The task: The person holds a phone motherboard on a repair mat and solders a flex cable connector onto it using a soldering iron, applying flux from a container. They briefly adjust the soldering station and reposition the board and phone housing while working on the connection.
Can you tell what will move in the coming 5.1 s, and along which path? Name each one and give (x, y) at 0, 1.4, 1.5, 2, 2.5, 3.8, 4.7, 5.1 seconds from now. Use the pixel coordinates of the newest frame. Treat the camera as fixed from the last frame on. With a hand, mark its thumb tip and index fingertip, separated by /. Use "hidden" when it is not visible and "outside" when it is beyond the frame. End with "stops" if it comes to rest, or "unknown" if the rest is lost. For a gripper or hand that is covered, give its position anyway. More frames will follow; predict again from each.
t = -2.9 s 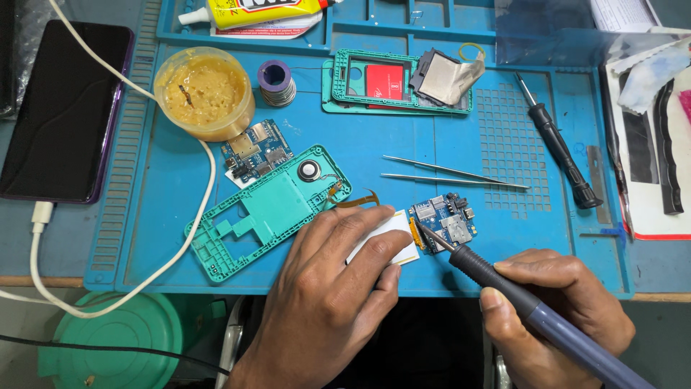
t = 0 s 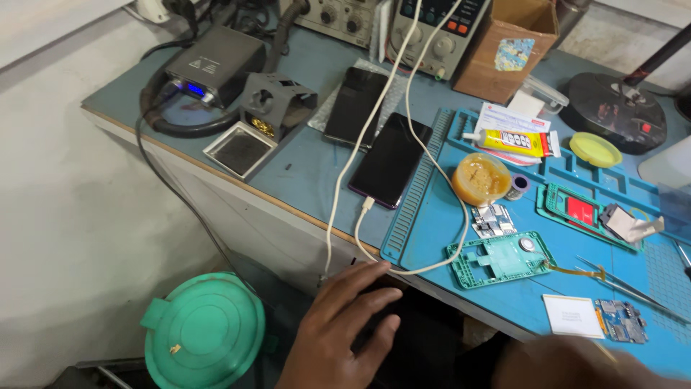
soldering iron with grey-blue handle: hidden (338, 198) (337, 197) (343, 192) (360, 196) (315, 174) (670, 359) outside
blue motherboard with white display on flex cable: (597, 319) (597, 319) (597, 319) (597, 319) (597, 319) (597, 319) (597, 319) (583, 317)
left hand: (393, 321)/(393, 294) (214, 147)/(212, 136) (214, 147)/(212, 136) (218, 156)/(208, 142) (228, 164)/(213, 146) (263, 182)/(200, 139) (304, 231)/(261, 204) (532, 370)/(543, 329)
right hand: outside/(548, 365) (294, 184)/(299, 166) (294, 183)/(299, 164) (299, 180)/(305, 165) (313, 180)/(318, 165) (285, 178)/(278, 154) (673, 360)/(660, 332) outside/(622, 382)

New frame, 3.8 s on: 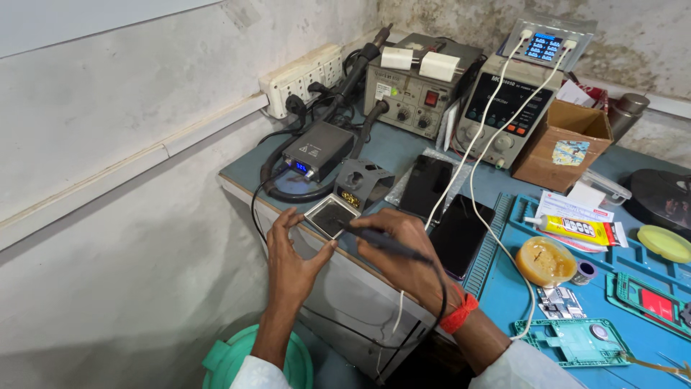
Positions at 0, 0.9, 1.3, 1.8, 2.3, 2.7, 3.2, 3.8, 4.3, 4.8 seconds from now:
soldering iron with grey-blue handle: (385, 242) outside outside outside outside outside outside outside outside outside
left hand: (336, 244)/(292, 204) (375, 291)/(342, 263) outside outside outside outside outside outside outside outside
right hand: (360, 242)/(355, 221) outside outside outside outside outside outside outside outside outside

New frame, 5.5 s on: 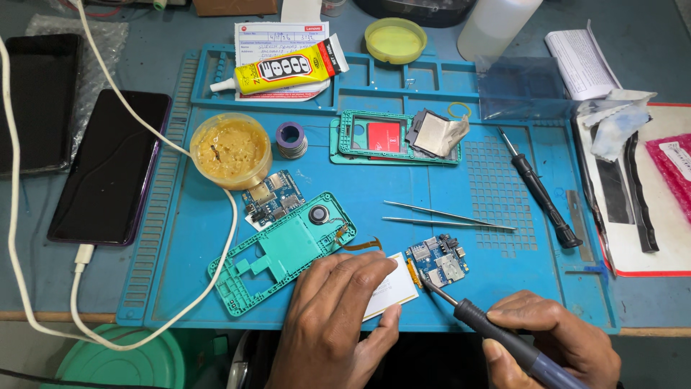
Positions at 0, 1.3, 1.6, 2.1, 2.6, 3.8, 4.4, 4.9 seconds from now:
soldering iron with grey-blue handle: (507, 341) (510, 347) (510, 346) (511, 343) (510, 341) (521, 345) (522, 343) (517, 341)
right hand: (488, 329)/(500, 314) (494, 334)/(503, 317) (493, 332)/(503, 317) (490, 335)/(500, 313) (485, 332)/(498, 310) (481, 326)/(492, 306) (477, 324)/(488, 304) (474, 321)/(484, 299)

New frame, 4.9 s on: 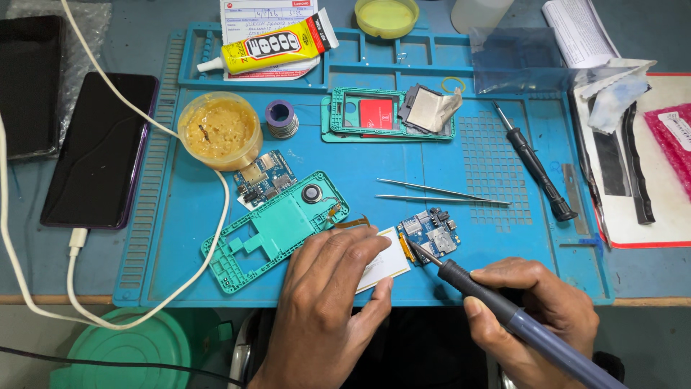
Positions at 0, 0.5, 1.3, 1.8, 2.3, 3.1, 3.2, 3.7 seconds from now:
soldering iron with grey-blue handle: (513, 316) (512, 316) (511, 313) (510, 312) (503, 318) stops
blue motherboard with white display on flex cable: (406, 246) (405, 247) (405, 247) (402, 246) (387, 252) stops
left hand: (388, 285)/(383, 239) (388, 285)/(384, 241) (389, 287)/(386, 243) (383, 286)/(382, 239) (365, 289)/(364, 237) (372, 295)/(374, 240) (372, 295)/(375, 240) (372, 296)/(377, 246)

